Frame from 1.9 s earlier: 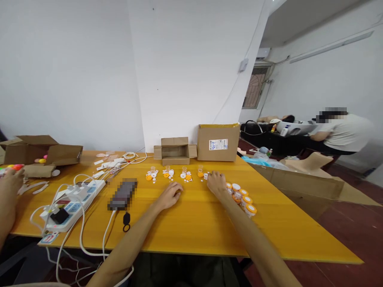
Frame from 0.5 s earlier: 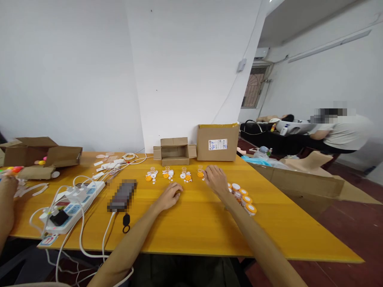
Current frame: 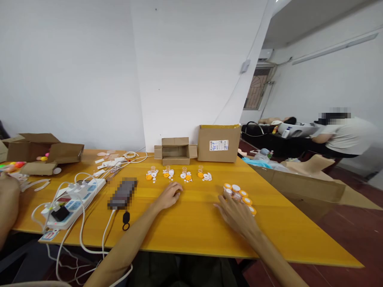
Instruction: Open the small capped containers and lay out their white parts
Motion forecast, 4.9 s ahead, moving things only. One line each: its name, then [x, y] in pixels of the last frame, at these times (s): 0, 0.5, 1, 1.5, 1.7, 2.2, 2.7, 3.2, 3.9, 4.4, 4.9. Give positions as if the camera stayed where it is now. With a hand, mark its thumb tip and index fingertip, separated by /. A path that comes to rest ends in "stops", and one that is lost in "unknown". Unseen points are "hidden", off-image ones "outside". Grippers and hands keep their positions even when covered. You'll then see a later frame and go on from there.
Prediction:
orange-rimmed white container cap: hidden [228, 192] [228, 192] [228, 192] [220, 192] [200, 192] [182, 192] [180, 192] [180, 189] [183, 191] [184, 191]
small clear plastic cup: hidden [226, 195] [226, 195] [226, 195] [218, 195] [198, 194] [179, 194] stops
left hand: [177, 194]/[183, 194] [177, 194]/[183, 194] [177, 194]/[184, 193] [176, 194]/[183, 194] [176, 194]/[183, 194] [176, 194]/[183, 194] [184, 199]/[183, 197] [185, 197]/[185, 192] [183, 194]/[182, 186] [184, 197]/[183, 190] [185, 197]/[182, 192]

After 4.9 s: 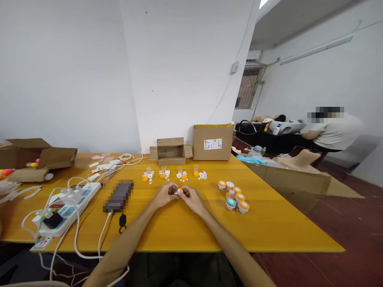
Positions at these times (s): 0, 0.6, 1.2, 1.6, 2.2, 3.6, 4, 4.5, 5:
left hand: [182, 197]/[178, 192] [182, 197]/[179, 191] [183, 198]/[180, 191] [180, 196]/[178, 187] [180, 187]/[176, 192] [181, 190]/[179, 192] [180, 188]/[177, 195] [181, 189]/[180, 192] [179, 186]/[174, 195]

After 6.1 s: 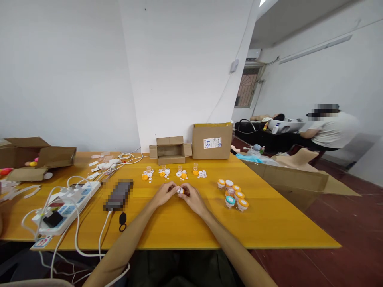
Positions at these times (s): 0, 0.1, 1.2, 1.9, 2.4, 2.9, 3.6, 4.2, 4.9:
left hand: [180, 187]/[178, 192] [181, 189]/[180, 189] [179, 186]/[174, 194] [174, 181]/[172, 187] [175, 189]/[173, 190] [175, 191]/[176, 179] [180, 193]/[179, 190] [180, 197]/[179, 194] [182, 197]/[179, 200]

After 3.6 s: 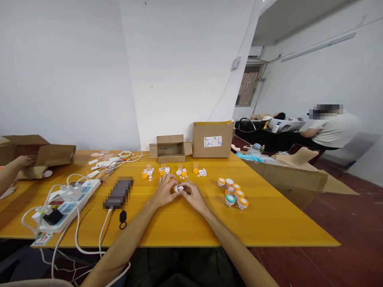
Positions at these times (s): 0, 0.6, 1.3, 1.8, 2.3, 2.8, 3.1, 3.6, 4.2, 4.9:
orange-rimmed white container cap: [181, 188] [180, 192] [178, 192] [178, 191] [179, 191] [178, 191] [178, 192] [177, 190] [176, 192] [173, 192]
small white plastic insert: hidden hidden [181, 191] [181, 191] [182, 190] [181, 190] [181, 191] [181, 190] [182, 188] [187, 185]
left hand: [180, 192]/[178, 188] [180, 196]/[179, 193] [182, 195]/[178, 199] [182, 195]/[179, 199] [183, 195]/[180, 199] [183, 196]/[180, 199] [183, 198]/[181, 196] [183, 196]/[180, 197] [183, 200]/[179, 193] [178, 198]/[176, 193]

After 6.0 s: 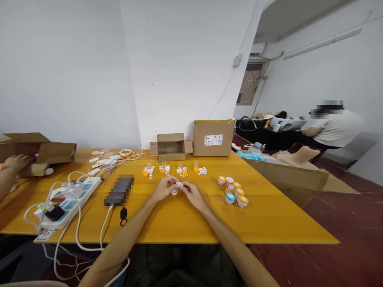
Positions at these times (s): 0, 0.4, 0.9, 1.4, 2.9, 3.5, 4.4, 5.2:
right hand: [178, 186]/[177, 189] [180, 183]/[179, 190] [181, 183]/[181, 193] [181, 183]/[183, 193] [181, 183]/[180, 191] [182, 182]/[183, 193] [181, 182]/[183, 194] [183, 179]/[186, 190]

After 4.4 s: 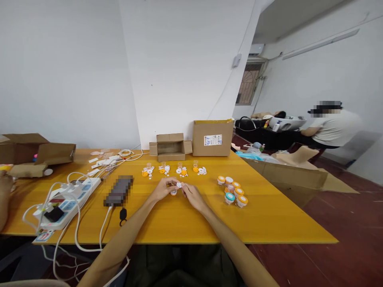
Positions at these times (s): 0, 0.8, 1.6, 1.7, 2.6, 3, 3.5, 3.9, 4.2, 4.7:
right hand: [180, 182]/[183, 195] [183, 179]/[185, 190] [180, 184]/[177, 189] [180, 184]/[176, 188] [179, 184]/[178, 190] [179, 183]/[180, 192] [179, 183]/[182, 194] [180, 182]/[181, 193] [180, 181]/[181, 193] [183, 183]/[183, 188]

